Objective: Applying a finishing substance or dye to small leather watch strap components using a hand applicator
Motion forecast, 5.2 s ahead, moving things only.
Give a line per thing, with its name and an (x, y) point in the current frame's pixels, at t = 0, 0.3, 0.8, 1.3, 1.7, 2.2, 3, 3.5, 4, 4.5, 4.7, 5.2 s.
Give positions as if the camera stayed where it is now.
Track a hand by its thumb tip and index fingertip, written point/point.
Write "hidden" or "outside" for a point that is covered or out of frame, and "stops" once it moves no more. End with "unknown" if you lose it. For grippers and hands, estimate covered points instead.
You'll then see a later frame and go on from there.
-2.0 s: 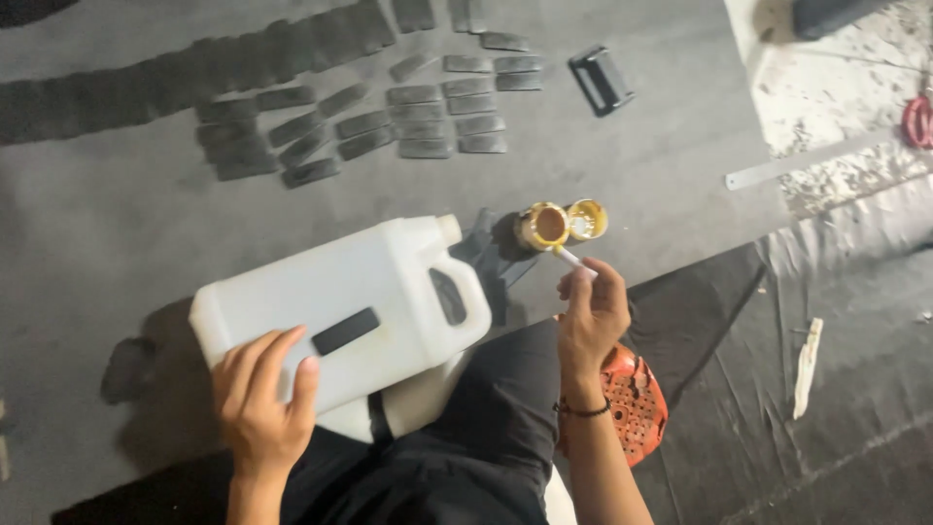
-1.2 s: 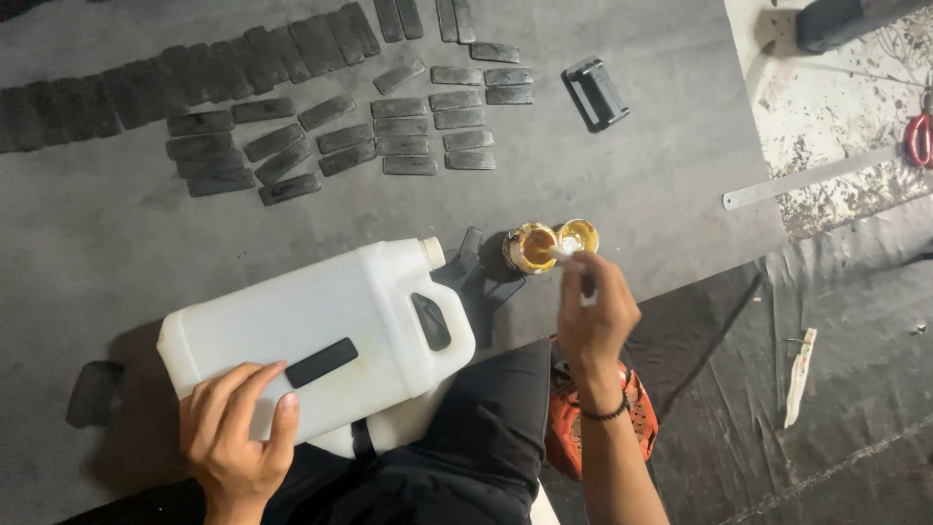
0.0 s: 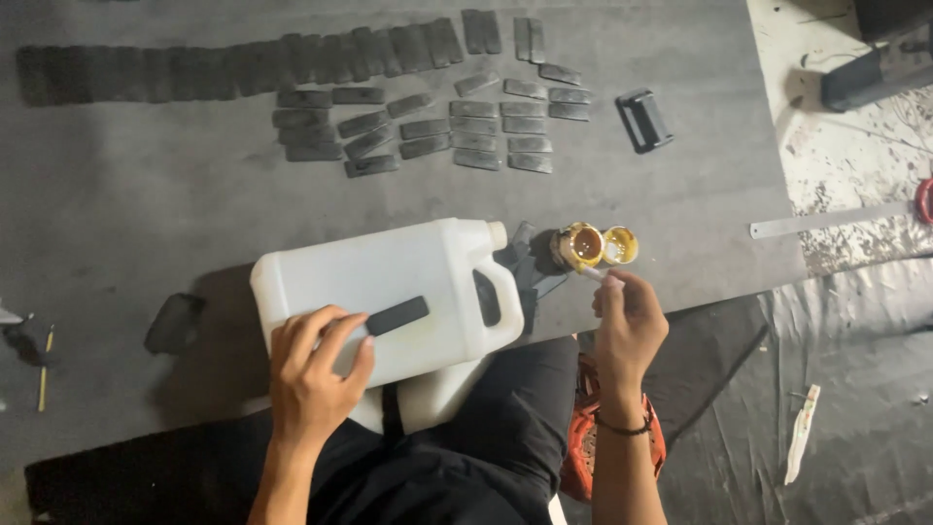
white applicator stick with yellow tip: (596, 276) (538, 293) (406, 328) (417, 319) (409, 317) (377, 335) (396, 340) (364, 336) (385, 346) (430, 321) (420, 324) (423, 305)
left hand: (362, 333)/(364, 319) (374, 340)/(367, 324) (374, 341)/(359, 330) (357, 343)/(358, 329) (322, 349)/(332, 318) (320, 350)/(333, 317) stops
right hand: (615, 280)/(606, 276) (564, 298)/(551, 292) (418, 333)/(417, 325) (429, 328)/(419, 324) (425, 327)/(415, 323) (389, 345)/(377, 343) (412, 349)/(402, 350) (379, 342)/(365, 343) (402, 354)/(389, 359) (444, 331)/(435, 335) (433, 332)/(424, 337) (437, 313)/(426, 314)

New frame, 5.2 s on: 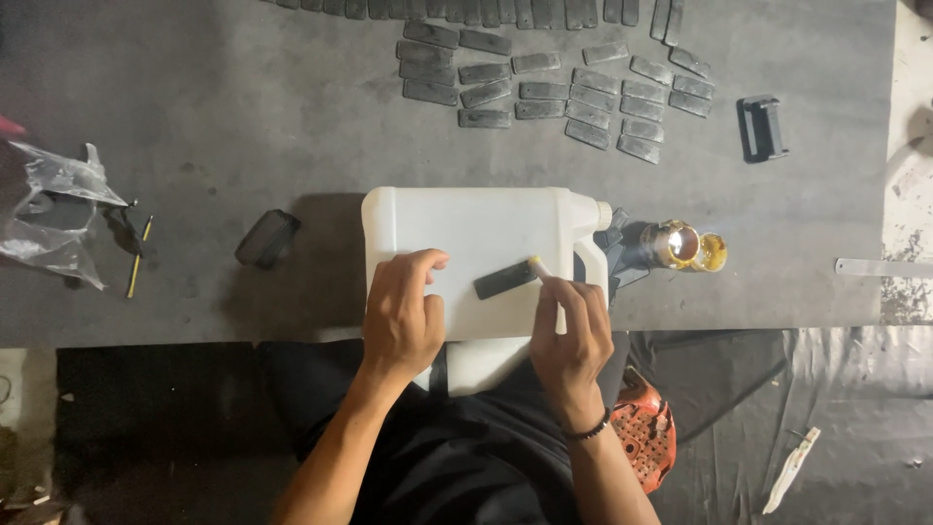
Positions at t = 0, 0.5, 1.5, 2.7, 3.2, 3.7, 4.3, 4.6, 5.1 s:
white applicator stick with yellow tip: (541, 271) (526, 275) (537, 283) (522, 275) (540, 288) (540, 286) (492, 305) (581, 290) (577, 277)
left hand: (418, 293)/(445, 258) (417, 292)/(445, 256) (418, 295)/(445, 258) (417, 295)/(443, 257) (418, 295)/(443, 256) (417, 296)/(443, 258) (418, 294)/(443, 258) (420, 299)/(450, 272) (445, 342)/(451, 301)
right hand: (553, 281)/(544, 281) (537, 288)/(527, 287) (548, 294)/(537, 297) (532, 286)/(523, 286) (551, 301)/(542, 300) (547, 301)/(540, 303) (502, 318)/(494, 318) (598, 308)/(589, 306) (597, 295)/(592, 275)

